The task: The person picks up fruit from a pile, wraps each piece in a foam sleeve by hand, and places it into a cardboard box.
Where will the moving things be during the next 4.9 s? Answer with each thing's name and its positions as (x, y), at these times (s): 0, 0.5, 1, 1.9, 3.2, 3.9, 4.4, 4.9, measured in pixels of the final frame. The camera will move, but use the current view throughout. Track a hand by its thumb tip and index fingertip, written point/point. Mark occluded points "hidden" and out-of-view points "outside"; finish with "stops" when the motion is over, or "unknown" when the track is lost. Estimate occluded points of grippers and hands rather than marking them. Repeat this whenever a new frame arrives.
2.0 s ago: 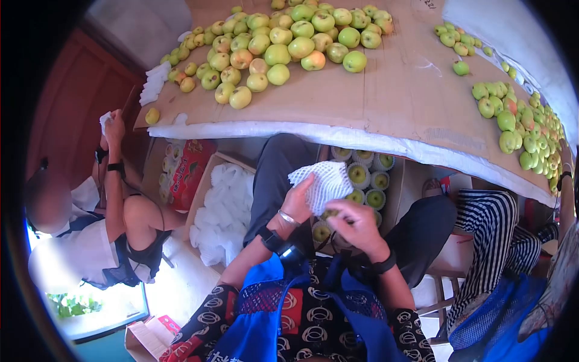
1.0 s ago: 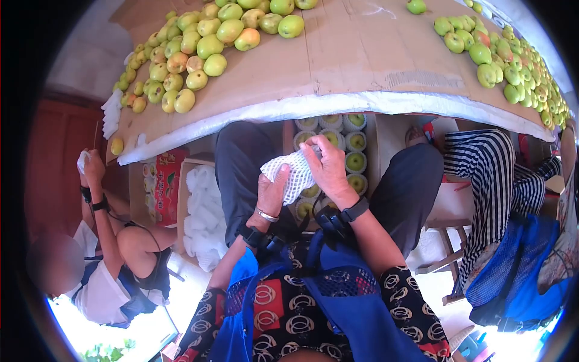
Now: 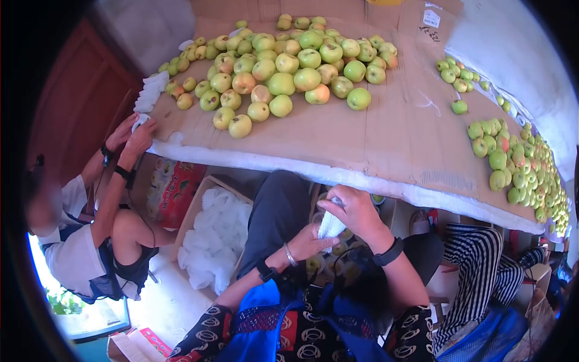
white foam net sleeve: (331, 224) (335, 222) (343, 232) (343, 229) (285, 146) stops
large green apple: (355, 71) (355, 71) (351, 67) (347, 84) (344, 58) (301, 35) (324, 48) (397, 102)
yellow-green apple with blush: (307, 80) (307, 80) (307, 80) (307, 80) (282, 125) (279, 122) (278, 122) (297, 119)
left hand: (335, 244)/(339, 239) (335, 240)/(339, 223) (338, 248)/(344, 232) (339, 248)/(344, 233) (267, 149)/(275, 121) (268, 147)/(277, 120) (267, 150)/(275, 120) (269, 145)/(270, 117)
right hand: (324, 207)/(335, 201) (362, 74)/(373, 62) (347, 76)/(360, 61) (345, 96)/(352, 75) (336, 57)/(349, 55) (292, 39)/(310, 28) (316, 54)/(331, 44) (421, 97)/(388, 90)

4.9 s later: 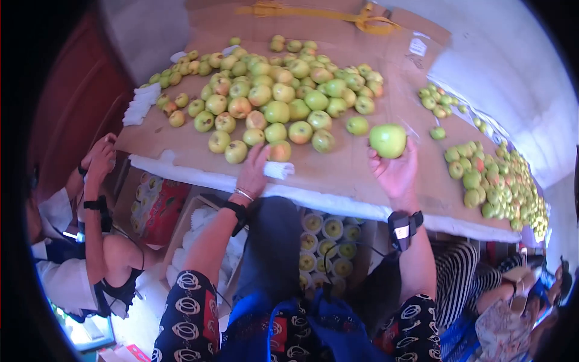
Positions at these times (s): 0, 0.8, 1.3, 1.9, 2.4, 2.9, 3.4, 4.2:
white foam net sleeve: (279, 170) (296, 177) (325, 252) (327, 259) (333, 253) (332, 255) (327, 254) (322, 250)
large green apple: (387, 141) (391, 250) (376, 247) (372, 251) (368, 249) (351, 254) stops
left hand: (264, 171)/(267, 145) (298, 203)/(293, 186) (320, 260)/(321, 251) (318, 263)/(311, 251) (315, 248)/(309, 236) (335, 256)/(330, 248) (324, 251)/(325, 250) (320, 250)/(316, 247)
right hand: (409, 138)/(381, 130) (388, 267)/(402, 229) (387, 256)/(376, 234) (390, 255)/(367, 239) (385, 253)/(363, 239) (367, 256)/(348, 246) (365, 253)/(347, 245) (362, 261)/(348, 245)

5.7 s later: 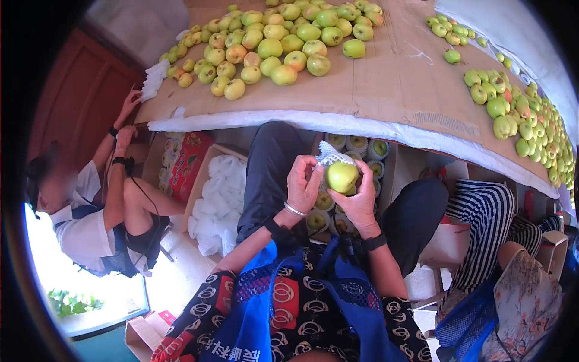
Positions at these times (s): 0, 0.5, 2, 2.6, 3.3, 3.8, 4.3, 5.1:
white foam net sleeve: (332, 157) (336, 166) (329, 161) (321, 161) (343, 167) (341, 171) (344, 176) (316, 179)
large green apple: (343, 176) (348, 175) (328, 171) (318, 167) (343, 172) (341, 174) (345, 177) (319, 178)
left hand: (320, 166)/(318, 164) (331, 186)/(330, 183) (329, 182)/(314, 154) (320, 176)/(309, 156) (329, 180)/(328, 163) (334, 187)/(337, 182) (331, 186)/(328, 169) (303, 158)/(323, 154)
right hand: (330, 191)/(357, 162) (336, 187)/(362, 157) (348, 180)/(349, 173) (327, 191)/(328, 185) (345, 180)/(360, 164) (339, 183)/(346, 170) (347, 181)/(347, 169) (343, 187)/(349, 174)

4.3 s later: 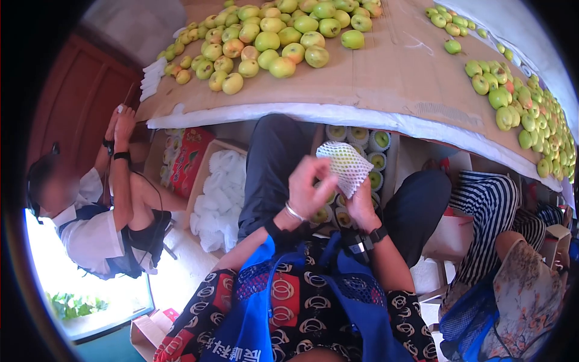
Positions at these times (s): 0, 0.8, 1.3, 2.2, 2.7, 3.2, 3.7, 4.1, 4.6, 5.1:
white foam net sleeve: (345, 167) (317, 172) (324, 177) (320, 173) (328, 176) (328, 177) (324, 177) (324, 178) (319, 177) (319, 174)
large green apple: (346, 168) (319, 171) (323, 176) (321, 173) (326, 176) (326, 177) (326, 176) (327, 175) (321, 173) (320, 171)
left hand: (331, 178)/(328, 161) (303, 151)/(323, 146) (307, 153)/(327, 151) (306, 152)/(327, 152) (305, 151)/(327, 154) (313, 156)/(327, 157) (321, 163)/(330, 164) (318, 161)/(329, 165) (307, 155)/(331, 150) (308, 158)/(327, 158)
right hand: (348, 173)/(348, 160) (343, 178)/(349, 165) (327, 185)/(341, 164) (362, 168)/(363, 159) (339, 184)/(342, 174) (336, 184)/(339, 160) (321, 180)/(329, 159) (318, 177)/(328, 161) (345, 172)/(341, 167) (340, 176)/(343, 157)

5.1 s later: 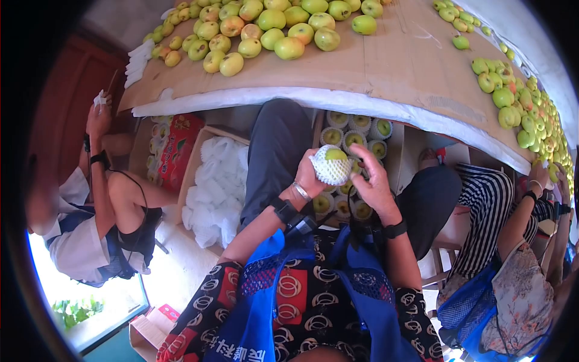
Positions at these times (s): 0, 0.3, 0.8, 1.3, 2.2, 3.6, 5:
right hand: (356, 170)/(359, 149) (343, 184)/(347, 165) (347, 180)/(353, 176) (358, 168)/(356, 161) (375, 163)/(368, 160) (360, 167)/(362, 159) (323, 182)/(348, 144)

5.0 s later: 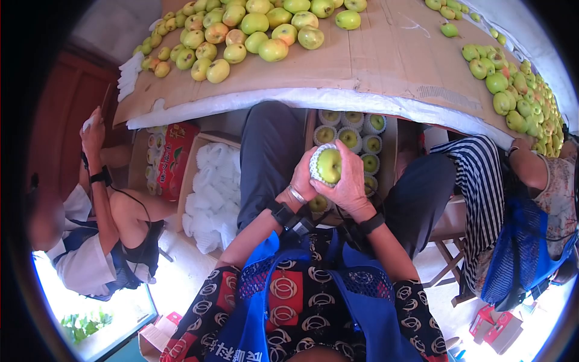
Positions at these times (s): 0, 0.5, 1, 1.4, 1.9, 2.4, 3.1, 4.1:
white foam net sleeve: (325, 166) (317, 168) (315, 168) (324, 164) (321, 160) (322, 161) (326, 165) (375, 150)
large green apple: (327, 166) (321, 170) (319, 170) (324, 162) (323, 161) (323, 159) (327, 164) (376, 150)
left hand: (312, 147)/(329, 147) (326, 168)/(326, 162) (328, 173)/(324, 165) (305, 147)/(325, 142) (311, 147)/(327, 145) (297, 142)/(326, 139) (304, 146)/(327, 146) (318, 146)/(332, 152)
right hand: (315, 181)/(338, 142) (311, 172)/(316, 156) (312, 171)/(315, 160) (348, 164)/(373, 127) (309, 175)/(335, 138) (341, 163)/(357, 138) (335, 167)/(329, 165) (377, 149)/(372, 153)

